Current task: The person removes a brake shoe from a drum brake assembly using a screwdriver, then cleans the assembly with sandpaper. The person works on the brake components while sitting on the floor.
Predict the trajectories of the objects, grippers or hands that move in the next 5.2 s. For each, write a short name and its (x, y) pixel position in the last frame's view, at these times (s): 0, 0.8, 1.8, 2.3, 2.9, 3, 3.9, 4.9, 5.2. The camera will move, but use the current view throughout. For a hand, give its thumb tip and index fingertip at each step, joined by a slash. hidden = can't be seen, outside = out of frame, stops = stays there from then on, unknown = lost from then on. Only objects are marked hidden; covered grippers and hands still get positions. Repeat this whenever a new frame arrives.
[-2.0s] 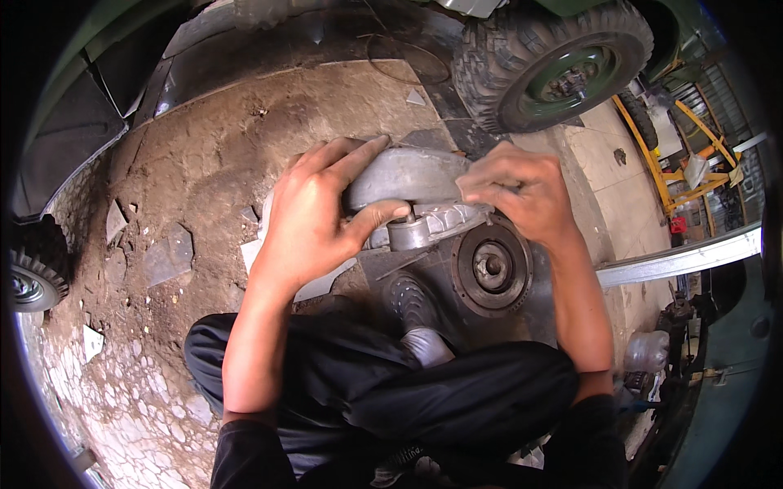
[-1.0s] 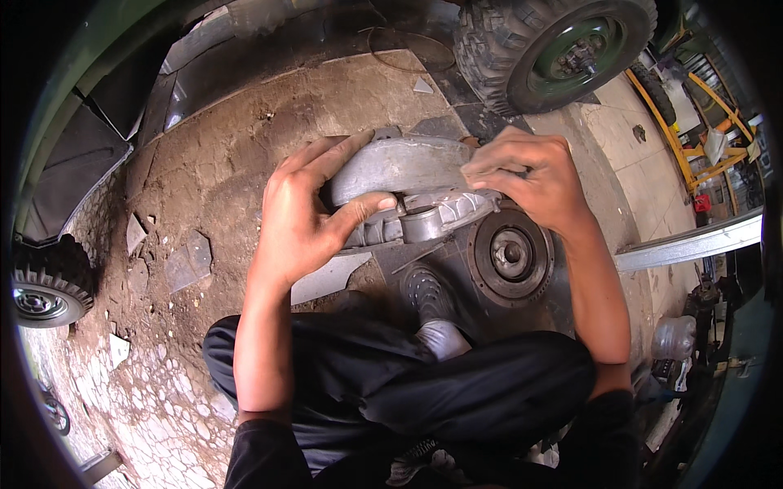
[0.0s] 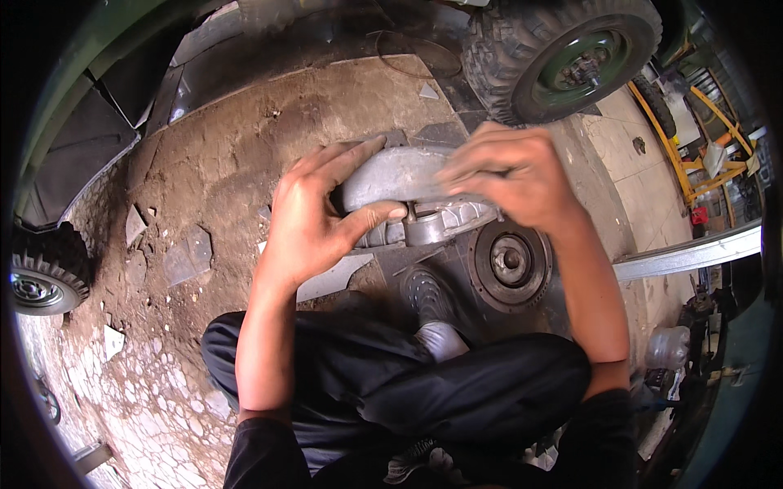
piece of reddish sandpaper: (445, 178) (475, 165) (401, 178) (487, 178) (478, 160) (465, 150) (403, 146) (424, 153) (457, 151)
left hand: (398, 215)/(375, 143) (395, 209)/(374, 142) (400, 210)/(378, 145) (409, 207)/(384, 141) (408, 209)/(381, 144) (408, 209)/(381, 144) (399, 217)/(375, 145) (393, 227)/(373, 160) (400, 221)/(373, 153)
right hand: (453, 191)/(444, 174) (473, 177)/(466, 161) (419, 182)/(413, 165) (485, 182)/(480, 168) (474, 166)/(470, 151) (458, 159)/(454, 145) (406, 159)/(406, 137) (424, 166)/(423, 148) (450, 161)/(449, 144)

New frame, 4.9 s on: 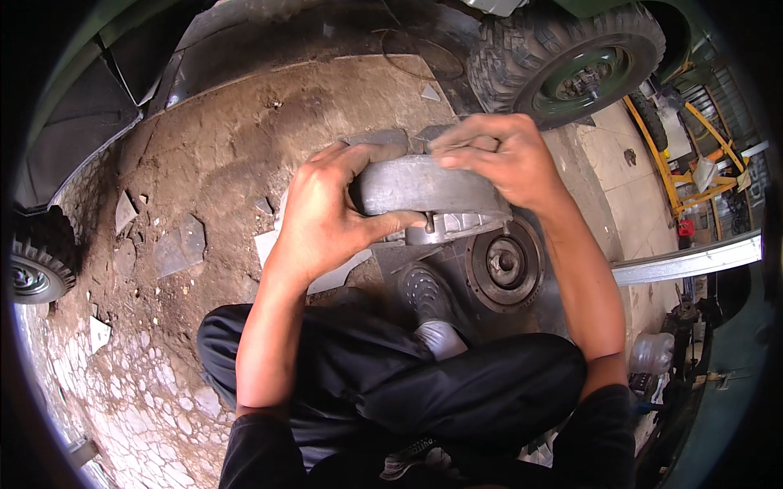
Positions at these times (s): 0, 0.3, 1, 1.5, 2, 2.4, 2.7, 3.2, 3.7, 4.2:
gray cast metal housing: (406, 198) (408, 196) (406, 188) (406, 184) (391, 221) (410, 180) (408, 180) (409, 182) (431, 180) (432, 178)
piece of reddish sandpaper: (440, 153) (473, 153) (493, 182) (481, 174) (394, 173) (505, 179) (457, 156) (502, 184) (471, 161) (457, 166)
left hand: (406, 223)/(390, 156) (415, 218)/(391, 149) (419, 205)/(395, 139) (413, 201)/(388, 138) (412, 204)/(386, 140) (416, 195)/(390, 135) (412, 198)/(389, 135) (414, 195)/(390, 132) (432, 195)/(417, 128) (432, 191)/(421, 137)
right hand: (441, 165)/(439, 147) (465, 162)/(463, 146) (489, 186)/(489, 171) (480, 184)/(475, 167) (408, 182)/(402, 162) (504, 184)/(503, 174) (456, 165)/(454, 150) (502, 189)/(501, 177) (474, 170)/(473, 158) (466, 172)/(465, 158)

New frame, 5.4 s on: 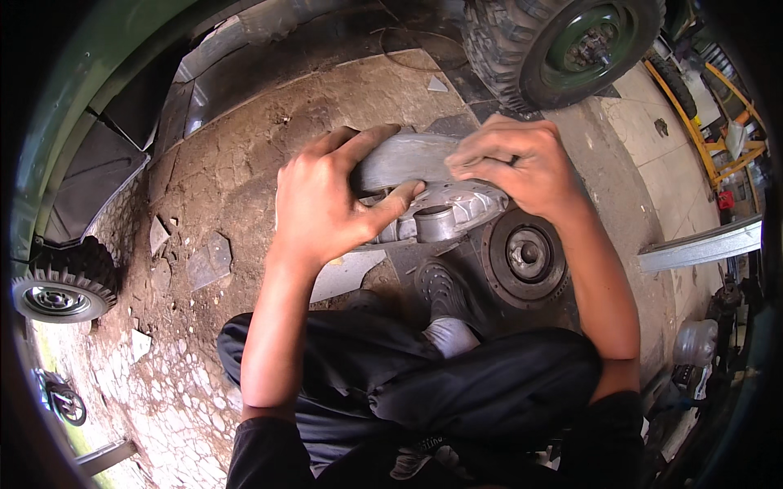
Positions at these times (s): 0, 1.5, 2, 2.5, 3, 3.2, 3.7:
gray cast metal housing: (401, 177) (396, 182) (402, 191) (416, 210) (391, 191) stops
piece of reddish sandpaper: (455, 166) (435, 171) (448, 132) (533, 195) (447, 259) (443, 267) (428, 287)
left hand: (408, 190)/(385, 135) (412, 204)/(378, 123) (418, 197)/(377, 115) (425, 240)/(427, 191) (428, 277)/(427, 235) (428, 275)/(424, 237) (418, 277)/(413, 241)
right hand: (458, 173)/(448, 152) (437, 177)/(426, 161) (443, 146)/(437, 125) (562, 172)/(536, 159) (466, 264)/(466, 250) (455, 276)/(460, 264) (451, 272)/(442, 250)

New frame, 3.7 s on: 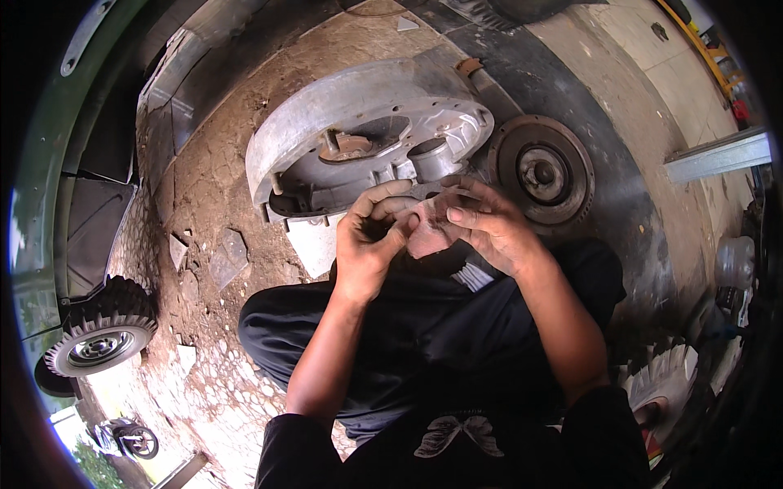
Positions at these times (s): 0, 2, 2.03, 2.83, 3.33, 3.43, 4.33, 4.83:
gray cast metal housing: (365, 137) (362, 128) (356, 129) (357, 130) (362, 115) (355, 120) (353, 112) (350, 114)
piece of reddish sandpaper: (431, 230) (394, 91) (381, 93) (393, 98) (379, 69) (382, 100) (366, 56) (383, 80)
left hand: (415, 221)/(402, 183) (374, 149)/(322, 87) (371, 147)/(319, 87) (371, 136)/(316, 85) (382, 127)/(316, 77) (383, 127)/(315, 75) (369, 120)/(314, 73) (376, 120)/(314, 71)
right hand: (451, 208)/(439, 187) (342, 179)/(402, 58) (338, 172)/(397, 55) (358, 177)/(388, 52) (350, 172)/(377, 44) (361, 194)/(374, 56) (343, 135)/(376, 38) (327, 126)/(419, 33)

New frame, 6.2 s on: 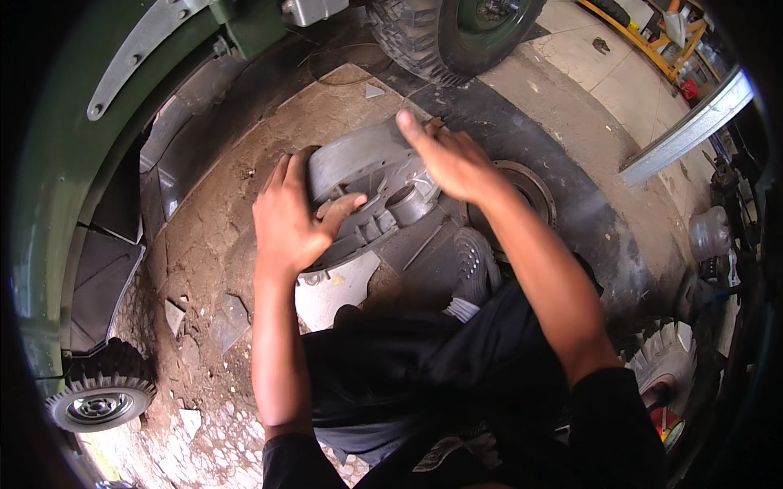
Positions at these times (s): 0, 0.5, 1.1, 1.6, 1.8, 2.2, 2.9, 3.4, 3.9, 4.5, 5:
piece of reddish sandpaper: (433, 127) (432, 135) (430, 145) (433, 163) (448, 152) (438, 161) (409, 196) (397, 206) (403, 209) (395, 220) (457, 156)
left hand: (363, 195)/(310, 150) (351, 203)/(307, 151) (340, 209)/(299, 156) (341, 207)/(301, 150) (340, 207)/(301, 146) (383, 218)/(388, 193) (393, 221)/(384, 205) (395, 221)/(389, 210) (392, 222)/(387, 212) (376, 219)/(380, 210) (373, 195)/(363, 177)
right hand: (399, 116)/(427, 130) (444, 127)/(435, 143) (443, 136)/(432, 144) (428, 183)/(430, 143) (449, 162)/(443, 142) (446, 162)/(438, 149) (408, 204)/(398, 198) (403, 211)/(399, 202) (403, 215)/(396, 201) (401, 233)/(395, 208) (456, 158)/(453, 148)

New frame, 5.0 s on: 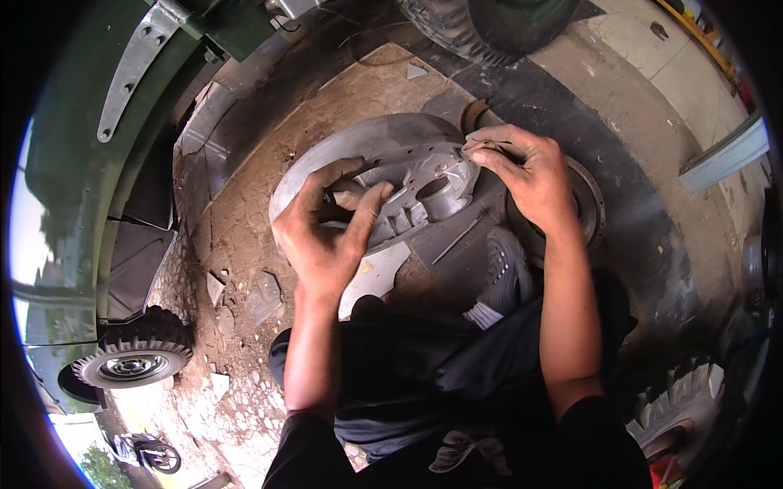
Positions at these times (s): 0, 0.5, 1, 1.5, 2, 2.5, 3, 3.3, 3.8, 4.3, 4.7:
gray cast metal housing: (382, 175) (394, 171) (397, 175) (400, 182) (398, 190) (393, 195) (393, 195) (391, 196) (394, 194) (383, 197) (378, 201)
piece of reddish sandpaper: (477, 149) (465, 135) (445, 138) (460, 149) (450, 164) (449, 169) (465, 172) (434, 180) (471, 170) (423, 185) (413, 182)
left hand: (373, 195)/(361, 175) (392, 171)/(351, 128) (386, 174)/(349, 129) (373, 196)/(342, 141) (374, 212)/(341, 153) (373, 220)/(340, 160) (379, 224)/(343, 162) (381, 227)/(344, 166) (380, 223)/(346, 162) (381, 227)/(346, 165) (384, 229)/(347, 170)
right hand: (474, 152)/(473, 140) (461, 137)/(459, 128) (450, 140)/(447, 130) (454, 153)/(450, 145) (454, 164)/(448, 155) (449, 175)/(443, 161) (464, 179)/(464, 163) (438, 185)/(437, 174) (457, 179)/(460, 173) (428, 189)/(431, 180) (418, 187)/(417, 178)

